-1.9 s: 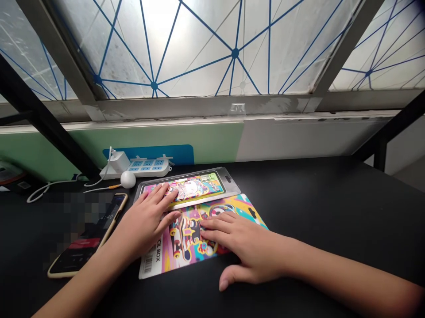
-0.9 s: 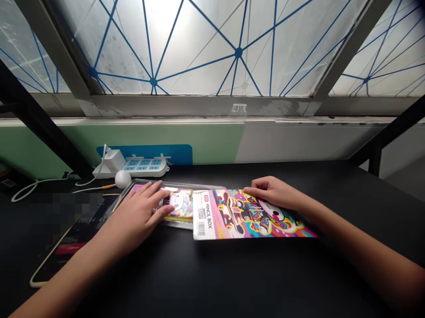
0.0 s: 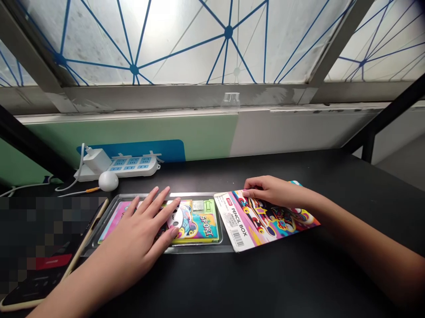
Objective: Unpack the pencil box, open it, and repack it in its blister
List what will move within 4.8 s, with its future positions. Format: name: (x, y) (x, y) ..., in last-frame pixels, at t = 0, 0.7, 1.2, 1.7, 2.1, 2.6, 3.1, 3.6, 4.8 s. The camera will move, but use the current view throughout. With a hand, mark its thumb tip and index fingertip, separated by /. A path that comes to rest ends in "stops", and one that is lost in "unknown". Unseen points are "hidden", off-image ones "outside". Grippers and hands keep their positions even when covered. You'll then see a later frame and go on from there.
colorful printed backing card: (269, 216) (262, 219) (268, 218) (258, 224) (205, 229) (210, 225) (209, 229) (209, 211) (203, 250)
clear plastic blister tray: (161, 223) (163, 224) (202, 225) (193, 228) hidden hidden hidden (207, 190) (202, 226)
green cartoon pencil box: (161, 222) (161, 222) (195, 224) (190, 227) hidden hidden hidden (204, 189) (202, 225)
left hand: (175, 228)/(181, 200) (179, 228)/(181, 201) (148, 221)/(163, 183) (105, 194)/(146, 173) (126, 188)/(144, 175) (151, 196)/(145, 183) (150, 196)/(150, 186) (138, 186)/(146, 190) (171, 243)/(187, 208)
right hand: (241, 194)/(249, 200) (232, 193)/(239, 200) (238, 197)/(246, 200) (227, 216)/(222, 188) (163, 221)/(179, 202) (226, 195)/(231, 199) (225, 202)/(234, 202) (234, 202)/(245, 196) (222, 248)/(213, 207)

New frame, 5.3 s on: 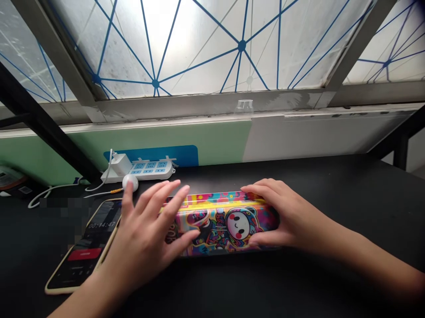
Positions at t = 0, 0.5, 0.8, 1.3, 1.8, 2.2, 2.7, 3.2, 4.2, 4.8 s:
colorful printed backing card: (214, 198) (218, 214) (224, 216) (223, 221) (221, 218) (237, 221) (256, 222) (269, 216) (303, 204) (256, 297)
clear plastic blister tray: (214, 227) (218, 234) (218, 242) hidden hidden hidden (190, 230) (197, 223) (196, 207) (213, 201)
green cartoon pencil box: (216, 229) (217, 234) hidden hidden hidden hidden (185, 238) (194, 226) (188, 210) (205, 206)
left hand: (193, 230)/(192, 191) (191, 234)/(195, 224) (199, 242)/(200, 228) (202, 255)/(201, 207) (202, 256)/(194, 202) (205, 261)/(200, 202) (207, 263)/(199, 205) (207, 260)/(202, 209) (167, 227)/(184, 201) (187, 221)/(192, 200)
right hand: (249, 239)/(243, 193) (250, 230)/(239, 221) (249, 235)/(230, 222) (233, 267)/(215, 231) (252, 307)/(229, 229) (254, 269)/(247, 232) (266, 289)/(235, 234) (220, 295)/(203, 224) (279, 213)/(241, 205) outside

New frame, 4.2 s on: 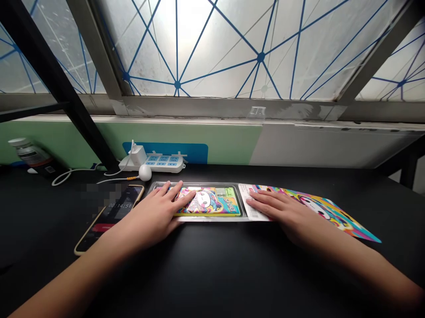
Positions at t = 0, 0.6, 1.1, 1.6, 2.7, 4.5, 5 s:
colorful printed backing card: (305, 208) (257, 292) (218, 238) (212, 221) stops
clear plastic blister tray: (203, 201) (219, 198) (220, 199) (217, 197) (214, 199) stops
green cartoon pencil box: (198, 201) (215, 198) (215, 198) (213, 198) (209, 197) (244, 269) (237, 255)
left hand: (178, 214)/(195, 193) (198, 209)/(203, 192) (198, 212)/(204, 193) (200, 212)/(204, 193) (196, 208)/(193, 174) (170, 283)/(175, 221) unknown
right hand: (282, 212)/(247, 201) (191, 316)/(176, 286) (175, 270)/(173, 251) (216, 196)/(221, 202) (224, 204)/(229, 189) (299, 234)/(282, 237) (293, 236)/(278, 245)

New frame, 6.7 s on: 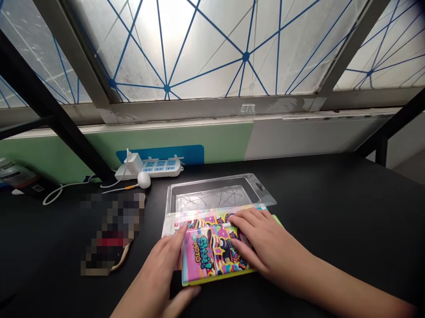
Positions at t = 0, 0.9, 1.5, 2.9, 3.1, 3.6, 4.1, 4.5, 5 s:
colorful printed backing card: (216, 222) (216, 222) (216, 222) (216, 222) (216, 222) (216, 222) (216, 222) (224, 233) (242, 251)
clear plastic blister tray: (218, 199) (218, 199) (218, 199) (218, 199) (218, 199) (218, 199) (218, 199) (212, 194) (205, 193)
green cartoon pencil box: (229, 247) (222, 246) (234, 259) (217, 182) (215, 190) (214, 193) (214, 194) (208, 193) (202, 193)
left hand: (186, 276)/(189, 225) (181, 270)/(188, 233) (186, 275)/(182, 225) (196, 197)/(185, 174) (193, 200)/(184, 180) (191, 206)/(180, 186) (204, 218)/(199, 188) (195, 211)/(195, 191) (197, 205)/(192, 180)
right hand: (234, 239)/(229, 224) (233, 236)/(232, 225) (299, 300)/(272, 222) (258, 190)/(251, 173) (252, 193)/(245, 178) (252, 196)/(242, 185) (249, 234)/(236, 219) (250, 289)/(220, 232) (245, 238)/(236, 218)

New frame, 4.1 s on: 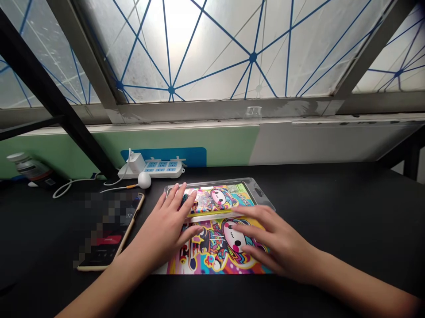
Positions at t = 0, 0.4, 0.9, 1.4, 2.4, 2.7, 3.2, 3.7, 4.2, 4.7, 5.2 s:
colorful printed backing card: (216, 245) (215, 243) (232, 262) (242, 287) (292, 225) (297, 222) (300, 220) (295, 227) (291, 232) (289, 233) (237, 230)
clear plastic blister tray: (216, 200) (209, 199) (203, 198) (202, 200) (200, 211) (201, 212) (201, 213) (202, 219) (226, 240) (225, 233) hidden
green cartoon pencil box: (211, 199) (205, 198) (199, 197) (198, 198) (195, 209) (196, 210) (195, 210) (197, 214) (219, 230) (221, 229) hidden
left hand: (199, 224)/(196, 192) (190, 216)/(192, 194) (192, 210)/(189, 183) (189, 206)/(193, 195) (192, 216)/(195, 199) (191, 217)/(196, 200) (191, 219)/(196, 202) (193, 218)/(198, 204) (187, 209)/(195, 205) (166, 199)/(183, 189) (166, 196)/(180, 189)
right hand: (244, 245)/(232, 228) (241, 308)/(214, 241) (240, 250)/(233, 227) (236, 262)/(248, 245) (259, 200)/(257, 201) (264, 197)/(265, 201) (268, 195)/(270, 198) (263, 199)/(264, 202) (260, 205)/(263, 208) (263, 218)/(257, 201) (194, 215)/(204, 205)

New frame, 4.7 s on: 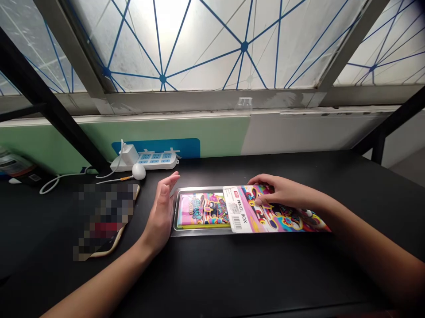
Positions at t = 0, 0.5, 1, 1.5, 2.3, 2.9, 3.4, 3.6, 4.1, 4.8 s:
colorful printed backing card: (276, 211) (230, 211) (232, 214) (232, 216) (225, 209) (228, 226) (226, 226) (225, 228) (220, 183) (224, 199)
clear plastic blister tray: (219, 210) hidden hidden hidden (222, 194) (220, 206) (220, 208) (221, 209) (221, 203) hidden
green cartoon pencil box: (216, 210) hidden hidden hidden (217, 195) (217, 206) (218, 208) (218, 208) (219, 204) hidden
left hand: (163, 185)/(179, 176) (163, 182)/(176, 177) (187, 191)/(175, 179) (181, 192)/(177, 184) (165, 180)/(172, 194) (196, 223)/(208, 205) (195, 223)/(204, 196) (195, 222)/(204, 194) (194, 212)/(195, 173) (194, 218)/(203, 211)
right hand: (254, 200)/(248, 186) (191, 200)/(199, 192) (236, 193)/(236, 193) (232, 196)/(239, 196) (245, 207)/(251, 199) (237, 219)/(233, 224) (226, 233)/(223, 217) (234, 217)/(231, 190) (240, 219)/(237, 180) (238, 211)/(228, 205)

